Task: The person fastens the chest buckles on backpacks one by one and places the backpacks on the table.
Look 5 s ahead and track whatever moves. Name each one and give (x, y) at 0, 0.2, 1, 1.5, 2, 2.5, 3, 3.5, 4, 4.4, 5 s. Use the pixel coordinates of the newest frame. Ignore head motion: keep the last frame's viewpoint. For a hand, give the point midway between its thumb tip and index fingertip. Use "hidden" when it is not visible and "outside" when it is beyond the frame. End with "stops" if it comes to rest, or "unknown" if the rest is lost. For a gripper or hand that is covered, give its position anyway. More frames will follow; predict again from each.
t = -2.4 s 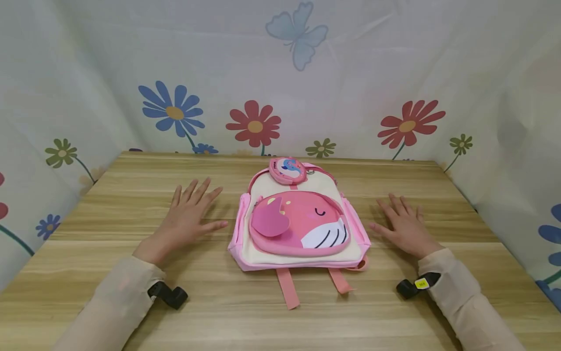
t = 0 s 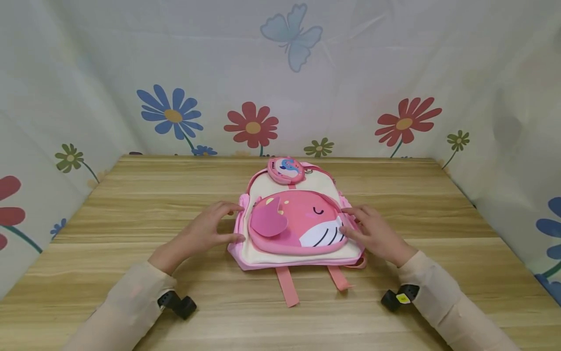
pink whale backpack: (295, 216) (295, 216) (296, 215) (293, 212) (289, 209) (281, 204) (270, 202) (265, 200) (267, 198) (272, 196) (279, 197)
left hand: (241, 222) (242, 222) (243, 216) (242, 204) (241, 194) (240, 185) (237, 174) (243, 160) (247, 158) (257, 156) (270, 152)
right hand: (333, 219) (333, 220) (335, 219) (333, 219) (329, 220) (320, 222) (307, 222) (299, 223) (293, 224) (289, 227) (303, 220)

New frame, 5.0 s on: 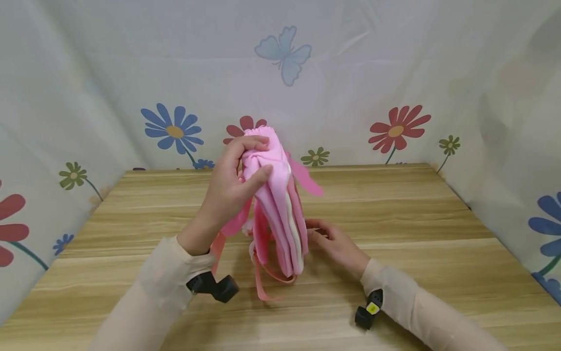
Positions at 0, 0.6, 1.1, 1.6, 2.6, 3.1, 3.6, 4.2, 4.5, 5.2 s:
pink whale backpack: (274, 202) (284, 201) (289, 199) (294, 199) (295, 196) (296, 195) (299, 196) (304, 196) (307, 194) (310, 193)
left hand: (264, 159) (278, 155) (288, 154) (291, 146) (268, 154) (253, 173) (252, 192) (268, 212) (282, 217) (296, 224)
right hand: (300, 225) (325, 181) (308, 147) (294, 145) (299, 145) (302, 145) (305, 146) (310, 146) (312, 146) (313, 142)

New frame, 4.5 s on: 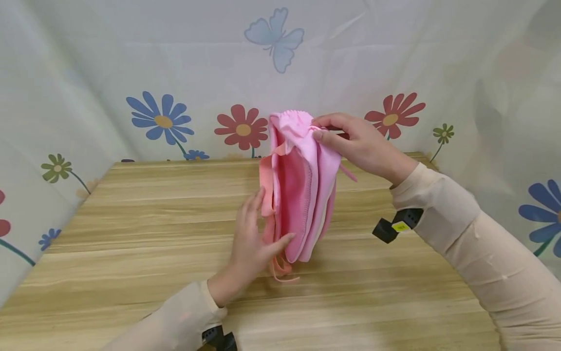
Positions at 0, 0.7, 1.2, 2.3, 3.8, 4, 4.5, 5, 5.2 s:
pink whale backpack: (301, 186) (304, 185) (304, 185) (312, 183) (319, 191) (318, 193) (318, 199) (312, 207) (309, 208)
left hand: (275, 210) (290, 216) (291, 219) (297, 219) (297, 227) (297, 228) (295, 235) (292, 243) (289, 245)
right hand: (306, 136) (307, 132) (306, 131) (327, 133) (352, 151) (352, 158) (356, 174) (355, 192) (352, 197)

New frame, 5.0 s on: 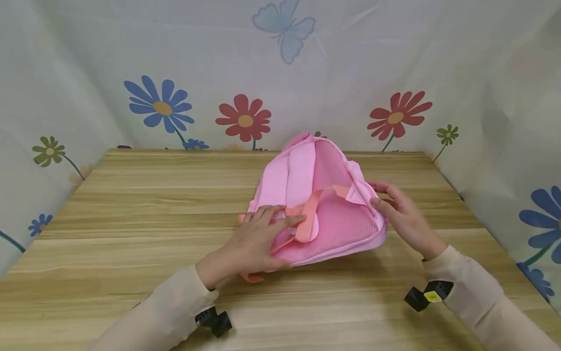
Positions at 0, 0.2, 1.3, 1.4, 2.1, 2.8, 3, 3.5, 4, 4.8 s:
pink whale backpack: (316, 204) (313, 205) (305, 212) stops
left hand: (294, 240) (290, 242) (285, 245) (286, 244) (286, 233) (283, 230) (282, 230) (275, 221) (269, 215) (261, 213)
right hand: (360, 191) (357, 195) (353, 217) (353, 218) (354, 219) (353, 223) (353, 222) (353, 212) (332, 208) (291, 214)

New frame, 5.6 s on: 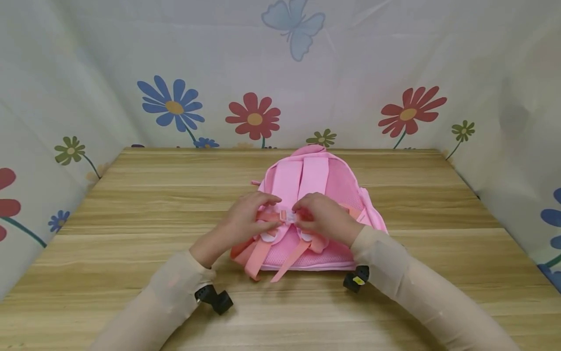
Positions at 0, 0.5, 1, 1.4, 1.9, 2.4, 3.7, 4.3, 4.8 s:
left hand: (276, 212) (281, 212) (280, 216) (279, 215) (277, 213) (276, 210) (284, 213) (287, 217) (287, 217)
right hand: (289, 217) (289, 218) (289, 220) (289, 219) (291, 219) (296, 217) (305, 215) stops

